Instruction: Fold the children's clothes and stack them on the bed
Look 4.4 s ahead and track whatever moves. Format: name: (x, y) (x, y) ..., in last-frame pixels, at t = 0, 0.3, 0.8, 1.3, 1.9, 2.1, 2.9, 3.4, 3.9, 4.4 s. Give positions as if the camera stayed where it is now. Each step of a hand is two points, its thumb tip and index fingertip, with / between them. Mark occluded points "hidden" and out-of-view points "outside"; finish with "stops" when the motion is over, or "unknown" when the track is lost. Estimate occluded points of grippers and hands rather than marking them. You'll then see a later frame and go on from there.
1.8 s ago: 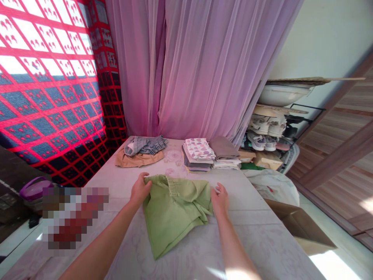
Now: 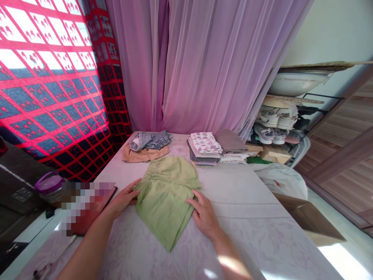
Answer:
light green shorts: (166, 198) (166, 197) (168, 193) (169, 191) (171, 191) (172, 183) (174, 193) (174, 195) stops
left hand: (143, 191)/(142, 180) (138, 194)/(140, 191) (139, 189)/(137, 190) (150, 180)/(147, 183) (150, 180)/(145, 184) (149, 172)/(145, 169) (138, 197)/(145, 198) (173, 193)/(170, 181) stops
right hand: (198, 211)/(186, 200) (193, 212)/(181, 207) (196, 191)/(190, 196) (181, 180)/(179, 171) (179, 172)/(178, 171) (186, 165)/(185, 164) (199, 212)/(197, 216) (174, 186)/(176, 177) (189, 178)/(187, 173) (197, 178)/(195, 177)

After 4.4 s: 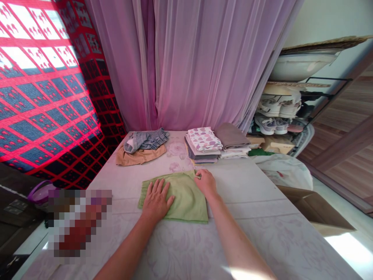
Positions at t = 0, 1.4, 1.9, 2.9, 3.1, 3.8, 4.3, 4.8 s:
left hand: (172, 196)/(168, 183) (171, 196)/(168, 184) (189, 188)/(193, 185) (190, 186)/(194, 184) (187, 180)/(191, 179) (191, 183)/(195, 181) (192, 179)/(192, 181) (192, 175)/(192, 170)
right hand: (197, 178)/(195, 176) (195, 180)/(192, 179) (198, 185)/(194, 185) (201, 177)/(198, 168) (203, 181)/(198, 170) (203, 173)/(197, 171) (199, 174)/(197, 171) (200, 174)/(199, 175)

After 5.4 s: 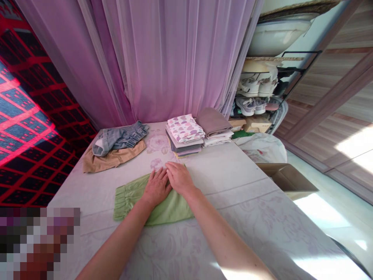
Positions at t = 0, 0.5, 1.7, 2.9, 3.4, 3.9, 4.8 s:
left hand: (172, 184)/(172, 172) (157, 183)/(155, 172) (151, 194)/(146, 181) (164, 191)/(161, 181) (158, 195)/(156, 186) (162, 197)/(159, 194) (162, 195)/(165, 188)
right hand: (170, 171)/(165, 165) (173, 181)/(175, 170) (173, 179)/(177, 169) (176, 183)/(180, 170) (183, 180)/(179, 165) (176, 180)/(172, 178) (183, 180)/(173, 180)

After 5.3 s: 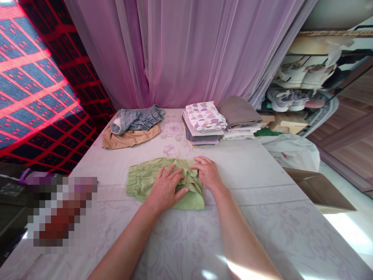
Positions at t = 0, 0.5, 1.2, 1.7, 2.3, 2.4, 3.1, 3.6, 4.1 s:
left hand: (187, 190)/(185, 181) (165, 183)/(174, 172) (177, 173)/(181, 172) (191, 163)/(189, 161) (179, 161)/(177, 161) (180, 161)/(176, 160) (172, 175)/(174, 164) (159, 172)/(159, 161) (133, 173)/(131, 164)
right hand: (201, 169)/(190, 168) (192, 172)/(180, 173) (194, 172)/(184, 171) (194, 161)/(194, 161) (196, 162)/(197, 160) (195, 164)/(196, 162) (180, 164)/(176, 157) (185, 172)/(188, 162) (184, 173)/(187, 161)

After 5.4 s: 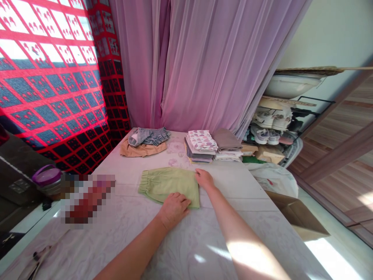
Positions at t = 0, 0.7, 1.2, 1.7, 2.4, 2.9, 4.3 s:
light green shorts: (171, 187) (170, 184) (159, 184) (155, 184) (159, 183) (158, 180) (169, 181)
left hand: (189, 211)/(190, 204) (183, 200)/(185, 200) (155, 193)/(145, 181) (139, 192)/(135, 181) (155, 190)/(153, 179) (143, 184)/(145, 177) (153, 181)/(151, 182)
right hand: (196, 175)/(194, 171) (191, 169)/(189, 167) (156, 164)/(155, 166) (164, 163)/(162, 158) (171, 173)/(174, 165) (163, 176)/(162, 171) (183, 186)/(183, 184)

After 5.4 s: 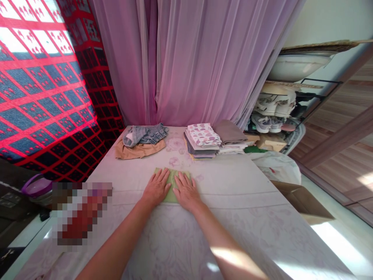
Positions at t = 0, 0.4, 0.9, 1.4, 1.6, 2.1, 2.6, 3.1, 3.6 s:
left hand: (169, 184)/(169, 173) (169, 185)/(168, 172) (168, 189)/(171, 182) (165, 198)/(170, 192) (160, 193)/(163, 189) (160, 171)/(159, 174) (168, 181)/(169, 174) (168, 188)/(170, 179) (166, 206)/(167, 194)
right hand: (174, 188)/(174, 177) (181, 198)/(180, 183) (192, 200)/(189, 192) (194, 193)/(190, 192) (198, 191)/(193, 188) (202, 171)/(198, 171) (183, 177)/(179, 170) (179, 183)/(178, 176) (178, 197)/(174, 189)

